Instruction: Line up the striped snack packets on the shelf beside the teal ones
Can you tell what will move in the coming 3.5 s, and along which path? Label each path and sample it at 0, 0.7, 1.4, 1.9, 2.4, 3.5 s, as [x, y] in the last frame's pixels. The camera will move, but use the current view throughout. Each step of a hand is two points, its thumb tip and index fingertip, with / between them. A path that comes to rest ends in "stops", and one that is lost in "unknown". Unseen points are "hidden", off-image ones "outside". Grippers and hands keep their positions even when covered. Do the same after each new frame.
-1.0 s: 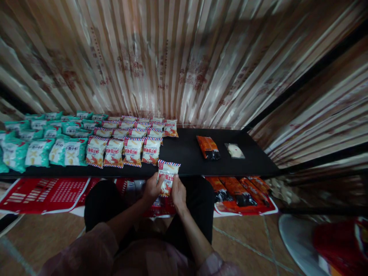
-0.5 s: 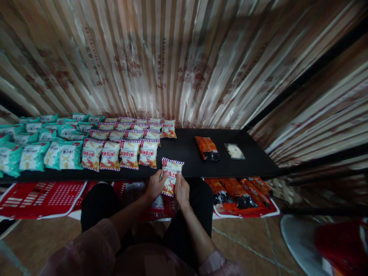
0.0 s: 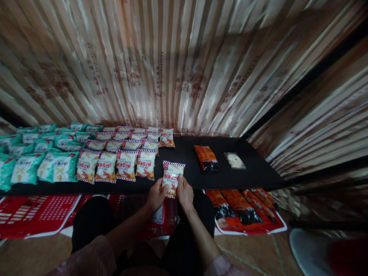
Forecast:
striped white snack packet: [172, 179] [174, 162] [173, 152] [171, 146] stops
left hand: [167, 186]/[167, 179] [168, 168]/[166, 163] [169, 164]/[166, 157] [168, 161]/[166, 153] [168, 159]/[166, 152] [168, 163]/[168, 155]
right hand: [181, 176]/[176, 182] [178, 167]/[178, 165] [176, 157]/[176, 156] [175, 150]/[175, 150] [173, 148]/[173, 147] [173, 153]/[176, 149]

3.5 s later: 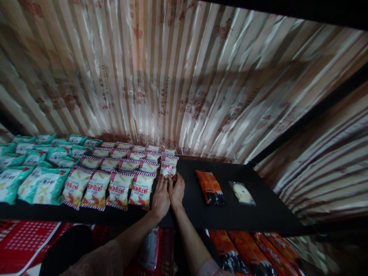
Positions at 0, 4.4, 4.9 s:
striped white snack packet: [149, 249] [142, 239] [140, 234]
right hand: [172, 178]/[176, 173] [145, 237]/[148, 239] [145, 240]/[144, 245]

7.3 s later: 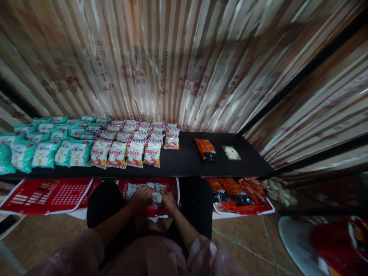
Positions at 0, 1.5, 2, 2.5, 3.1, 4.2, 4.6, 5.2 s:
striped white snack packet: [156, 199] [163, 186] [166, 181] [168, 177] [174, 166] [174, 154] [174, 151] [172, 148]
left hand: [152, 198]/[155, 192] [164, 177]/[163, 178] [169, 175]/[168, 173] unknown

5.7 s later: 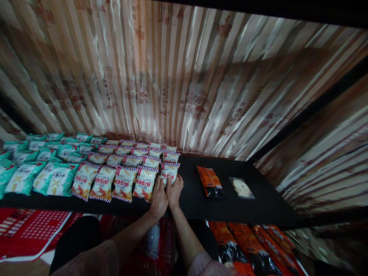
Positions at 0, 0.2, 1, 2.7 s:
striped white snack packet: [152, 241] [152, 241] [152, 241] [152, 228]
right hand: [170, 176]/[173, 175] [169, 176]/[173, 175] [172, 181]/[176, 176] [150, 234]/[147, 237]

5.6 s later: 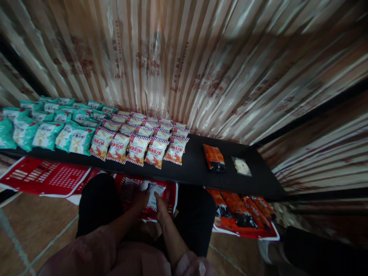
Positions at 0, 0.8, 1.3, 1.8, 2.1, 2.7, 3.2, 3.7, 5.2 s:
striped white snack packet: [154, 196] [151, 197] [150, 198] [151, 198] [151, 197] [152, 198] [151, 197] [150, 198] [144, 198]
left hand: [149, 191]/[149, 196] [144, 188]/[145, 194] [144, 190]/[145, 195] [144, 191]/[145, 194] [143, 192]/[146, 188] [150, 196]/[151, 188] stops

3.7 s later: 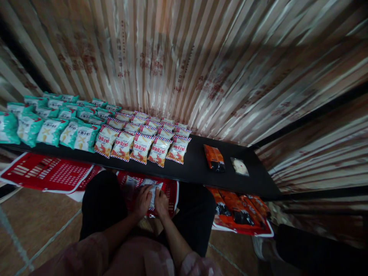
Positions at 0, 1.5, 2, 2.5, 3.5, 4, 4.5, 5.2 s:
striped white snack packet: [152, 195] [146, 196] [149, 194] [152, 192] [161, 187] [167, 185] [176, 181] [179, 173]
right hand: [159, 189]/[156, 193] [150, 207]/[150, 188] [151, 202]/[152, 187] [153, 198]/[155, 188] [163, 190]/[164, 183] [172, 185]/[169, 183] [180, 181]/[177, 180] [184, 175]/[182, 172]

